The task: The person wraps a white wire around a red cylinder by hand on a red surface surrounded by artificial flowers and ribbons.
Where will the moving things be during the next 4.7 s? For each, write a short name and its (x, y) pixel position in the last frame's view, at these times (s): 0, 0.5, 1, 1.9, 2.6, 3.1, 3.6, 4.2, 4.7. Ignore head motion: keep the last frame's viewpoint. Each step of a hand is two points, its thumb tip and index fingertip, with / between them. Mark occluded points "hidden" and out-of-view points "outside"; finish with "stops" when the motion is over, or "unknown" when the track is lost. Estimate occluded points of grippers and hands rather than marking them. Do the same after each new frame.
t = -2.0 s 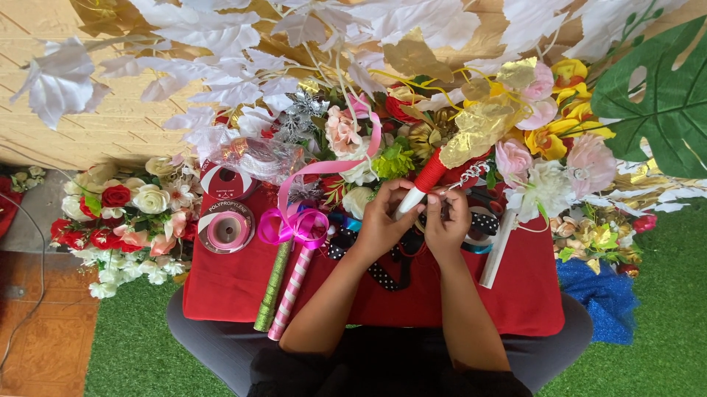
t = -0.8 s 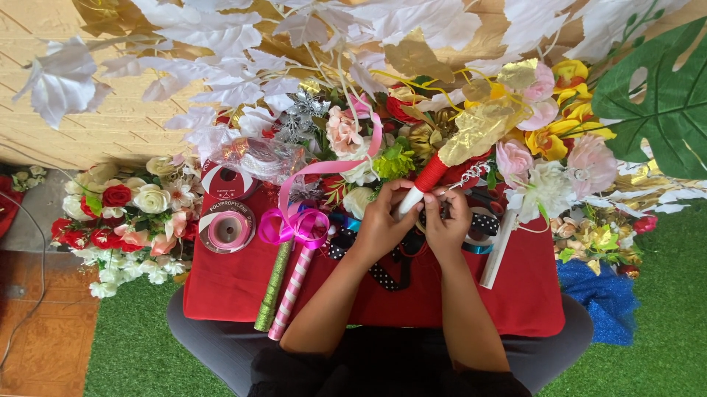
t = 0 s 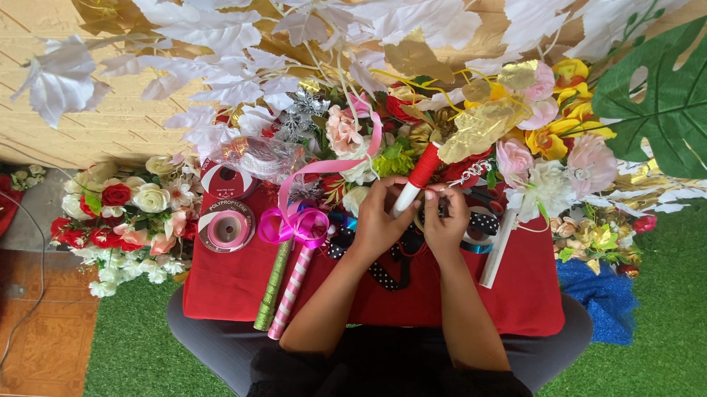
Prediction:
left hand: (420, 203)/(405, 179) (421, 203)/(409, 182) (422, 202)/(413, 179) (422, 206)/(421, 185) (421, 206)/(420, 186) (427, 219)/(417, 186) stops

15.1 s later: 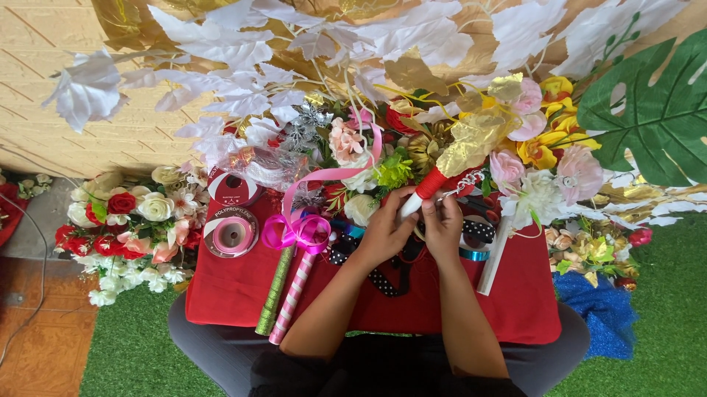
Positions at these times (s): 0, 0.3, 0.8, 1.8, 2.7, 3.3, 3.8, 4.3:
white tube wrapped in red ribbon: (419, 196) (415, 196) (419, 195) (415, 194) (432, 209) (434, 211) (430, 202) (430, 202)
left hand: (414, 216)/(417, 189) (414, 212)/(410, 188) (422, 214)/(417, 189) (413, 209)/(410, 186) (423, 229)/(429, 203) (423, 230)/(432, 205) (420, 221)/(427, 202) (418, 221)/(425, 199)
right hand: (427, 201)/(425, 196) (428, 198)/(424, 192) (437, 200)/(434, 194) (438, 204)/(436, 183) (453, 205)/(447, 189) (470, 203)/(449, 187) (413, 206)/(425, 183) (414, 204)/(423, 190)

